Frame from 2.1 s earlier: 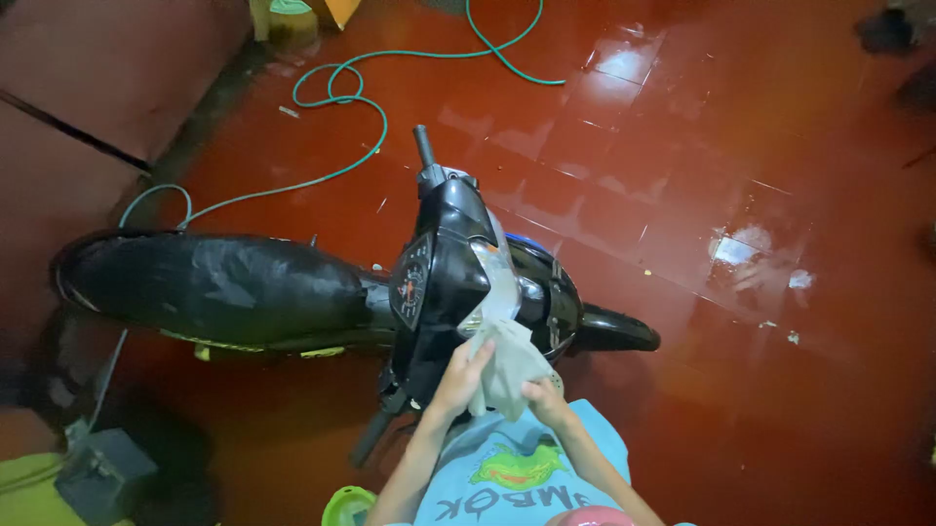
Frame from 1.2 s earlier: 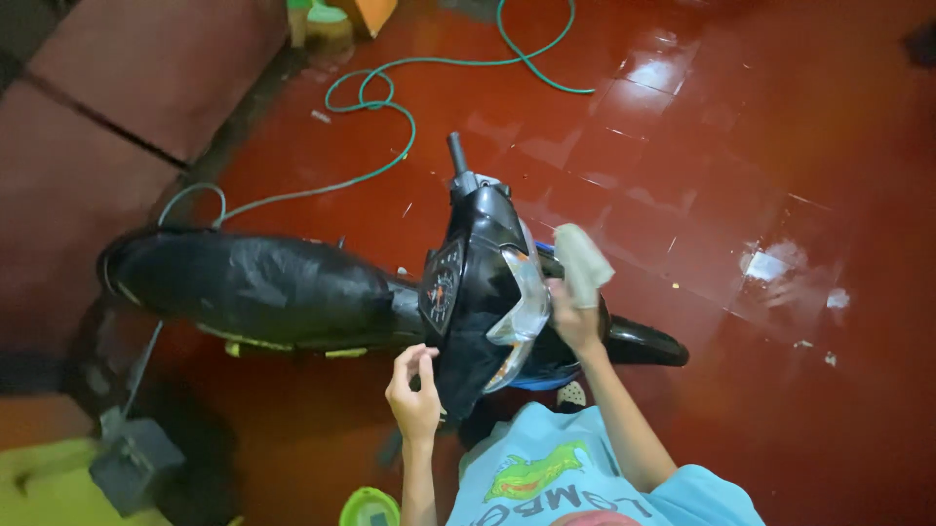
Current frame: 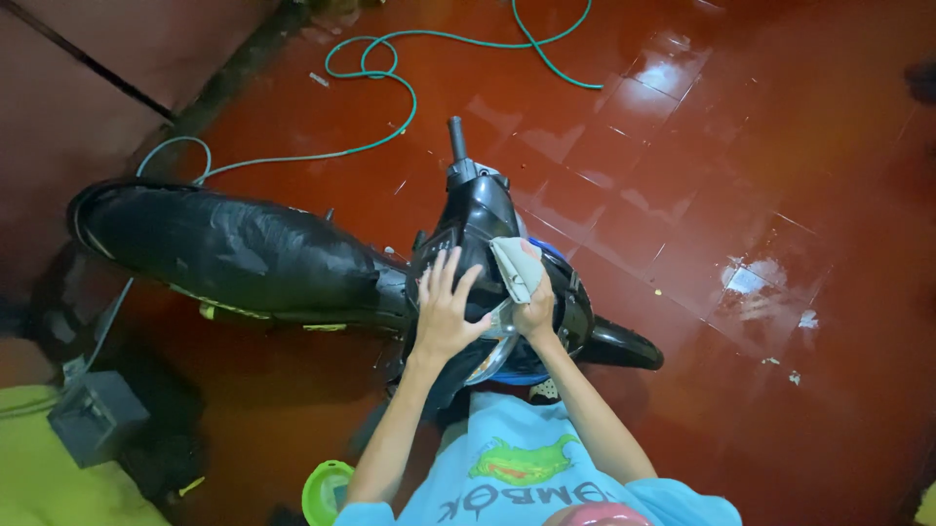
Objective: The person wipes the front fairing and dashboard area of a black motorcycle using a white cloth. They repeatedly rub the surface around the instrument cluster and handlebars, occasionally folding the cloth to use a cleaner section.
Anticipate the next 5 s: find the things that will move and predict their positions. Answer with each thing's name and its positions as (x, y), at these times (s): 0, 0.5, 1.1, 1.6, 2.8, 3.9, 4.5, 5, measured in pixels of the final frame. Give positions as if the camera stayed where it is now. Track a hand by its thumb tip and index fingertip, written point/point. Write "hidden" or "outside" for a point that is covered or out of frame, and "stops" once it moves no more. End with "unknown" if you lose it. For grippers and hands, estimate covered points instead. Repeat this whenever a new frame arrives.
white cloth: (516, 267) (553, 305) (549, 277) (538, 338) (525, 321) (516, 365) (516, 241) (499, 329)
left hand: (487, 316)/(480, 265) (491, 313)/(500, 285) (491, 312)/(501, 288) (499, 308)/(505, 289) (496, 317)/(500, 299) (497, 313)/(504, 290) (458, 278)/(452, 258) (498, 336)/(487, 287)
right hand: (508, 283)/(519, 249) (545, 301)/(557, 294) (554, 264)/(559, 261) (549, 319)/(553, 315) (515, 363)/(535, 300) (534, 346)/(519, 339) (498, 259)/(527, 228) (497, 352)/(494, 325)

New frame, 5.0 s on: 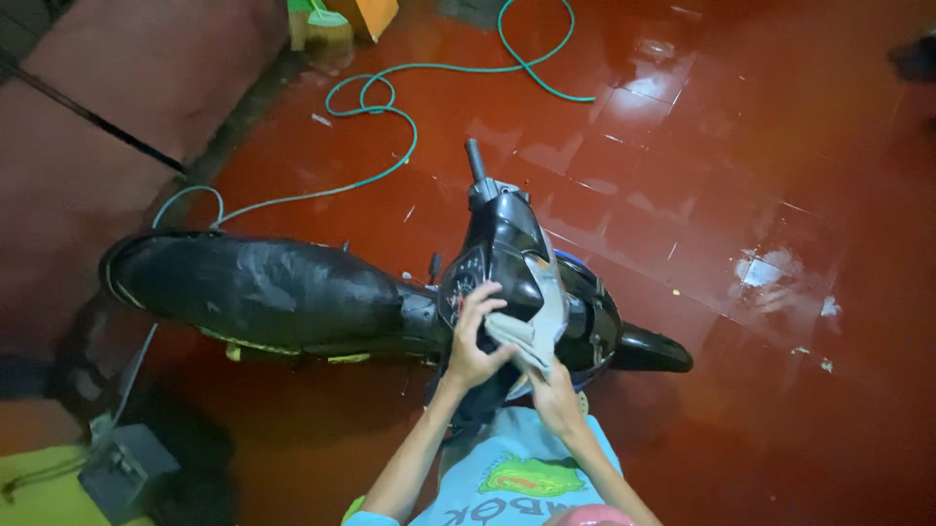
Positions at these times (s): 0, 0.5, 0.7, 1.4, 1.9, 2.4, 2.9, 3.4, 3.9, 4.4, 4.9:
white cloth: (522, 343) (477, 340) (394, 297) (452, 312) (397, 376) (519, 355) (604, 355) (608, 276) (547, 274) (599, 317) (583, 301)
left hand: (525, 350)/(508, 303) (456, 331)/(448, 319) (385, 304)/(372, 296) (460, 333)/(452, 292) (395, 386)/(396, 372) (521, 360)/(510, 328) (590, 337)/(581, 307) (505, 358)/(470, 313) (513, 362)/(466, 307) (508, 353)/(457, 306) (513, 349)/(466, 304)
right hand: (521, 367)/(515, 341) (511, 306)/(505, 275) (499, 296)/(497, 264) (511, 296)/(507, 267) (502, 297)/(499, 267) (568, 328)/(536, 296) (676, 344)/(625, 314) (618, 300)/(606, 264) (550, 290)/(546, 271) (633, 304)/(609, 292) (614, 293)/(600, 287)

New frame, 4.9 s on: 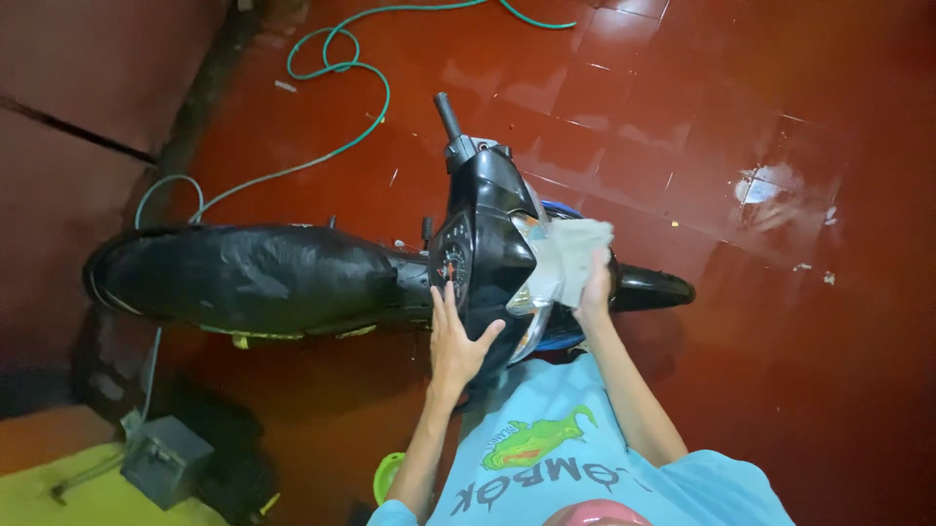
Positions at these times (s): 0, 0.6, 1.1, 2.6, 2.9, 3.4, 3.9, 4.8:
white cloth: (573, 257) (570, 233) (560, 260) (633, 213) (560, 255) (557, 264) (601, 237) (508, 308)
left hand: (502, 321)/(449, 281) (500, 325)/(448, 285) (497, 326)/(446, 284) (493, 336)/(442, 292) (489, 337)/(438, 296) (491, 339)/(441, 297) (494, 336)/(443, 295) (492, 320)/(490, 308)
right hand: (604, 245)/(591, 239) (588, 235)/(574, 233) (583, 246)/(571, 243) (624, 227)/(640, 231) (567, 262)/(556, 269) (564, 252)/(564, 251) (587, 260)/(592, 250) (559, 302)/(545, 308)

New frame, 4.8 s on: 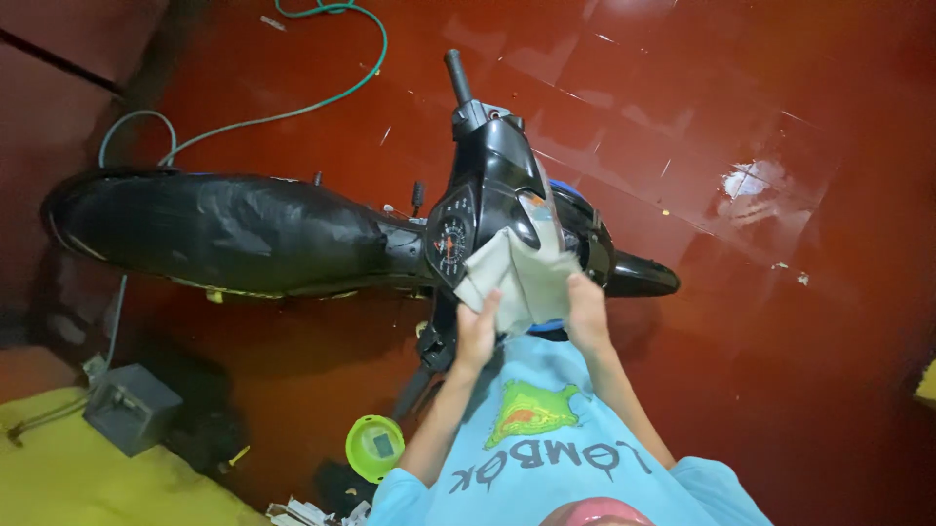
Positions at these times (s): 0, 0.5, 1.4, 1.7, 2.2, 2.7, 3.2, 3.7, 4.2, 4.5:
white cloth: (518, 281) (535, 285) (586, 274) (567, 285) (560, 275) (701, 242) (497, 213) (501, 190) (541, 224) (573, 245)
left hand: (501, 292)/(497, 279) (501, 289)/(507, 278) (558, 310)/(557, 291) (546, 294)/(559, 279) (566, 319)/(567, 266) (539, 303)/(545, 281) (466, 290)/(434, 257) (491, 303)/(443, 249) (499, 315)/(443, 254) (499, 316)/(440, 260)
right hand: (572, 278)/(555, 284) (576, 294)/(569, 280) (569, 271)/(602, 224) (576, 307)/(642, 246) (611, 258)/(594, 247) (551, 238)/(559, 206) (463, 262)/(494, 187) (471, 217)/(493, 171) (522, 256)/(533, 211) (582, 237)/(568, 244)

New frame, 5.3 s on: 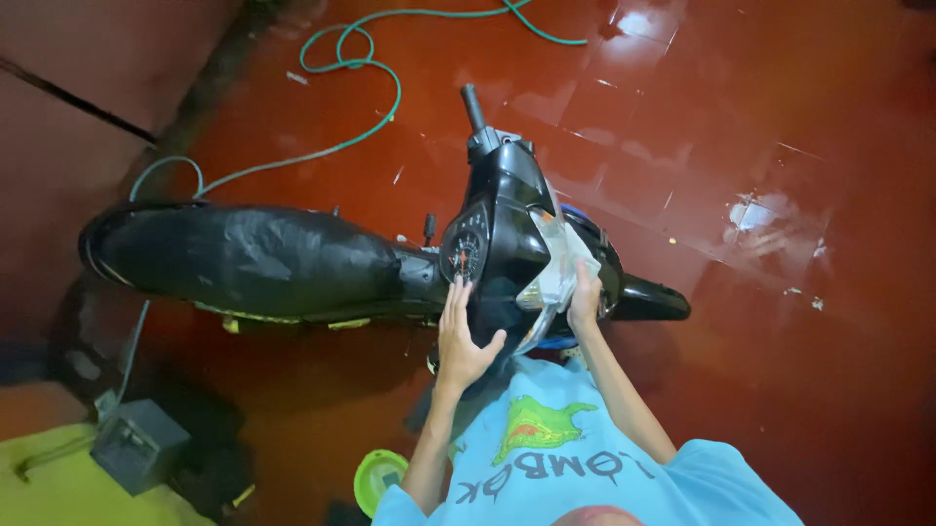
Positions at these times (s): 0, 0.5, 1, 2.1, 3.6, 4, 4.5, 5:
white cloth: (569, 260) (605, 238) (543, 229) (597, 211) (567, 249) (570, 295) (588, 243) (568, 269)
left hand: (504, 334)/(472, 282) (501, 338)/(473, 281) (492, 338)/(470, 282) (522, 291)/(482, 234) (523, 280)/(495, 232) stops
right hand: (578, 256)/(577, 254) (613, 240)/(608, 236) (525, 254)/(536, 223) (591, 230)/(589, 230) (565, 262)/(561, 263) (596, 279)/(574, 277) (615, 236)/(604, 235) (570, 274)/(561, 295)

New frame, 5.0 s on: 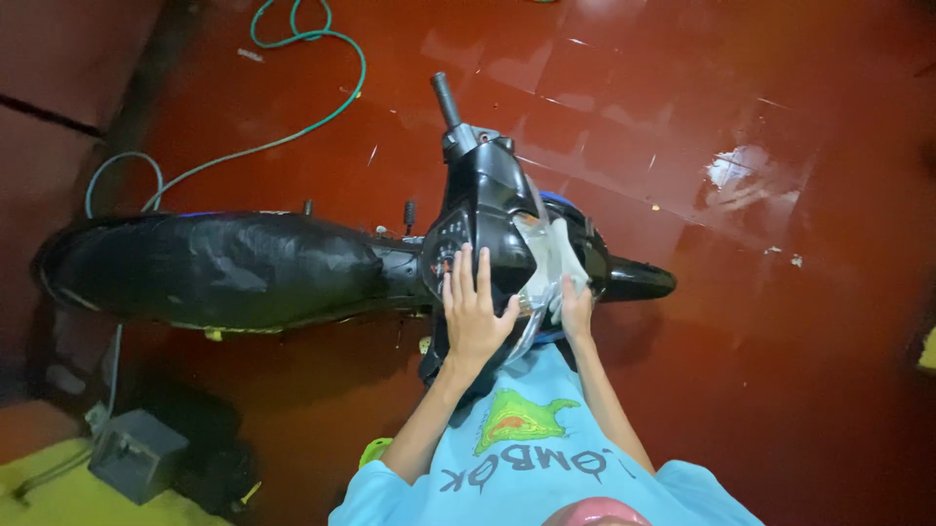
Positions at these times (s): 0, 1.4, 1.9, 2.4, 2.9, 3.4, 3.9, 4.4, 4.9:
white cloth: (565, 267) (543, 220) (540, 216) (542, 213) (557, 247) (569, 224) (569, 251) (560, 243) (569, 254)
right hand: (567, 273)/(558, 295) (539, 243)/(551, 208) (536, 237)/(545, 207) (538, 235)/(550, 206) (557, 268)/(567, 234) (566, 239)/(566, 220) (562, 274)/(572, 245) (556, 260)/(561, 230) (558, 261)/(575, 245)

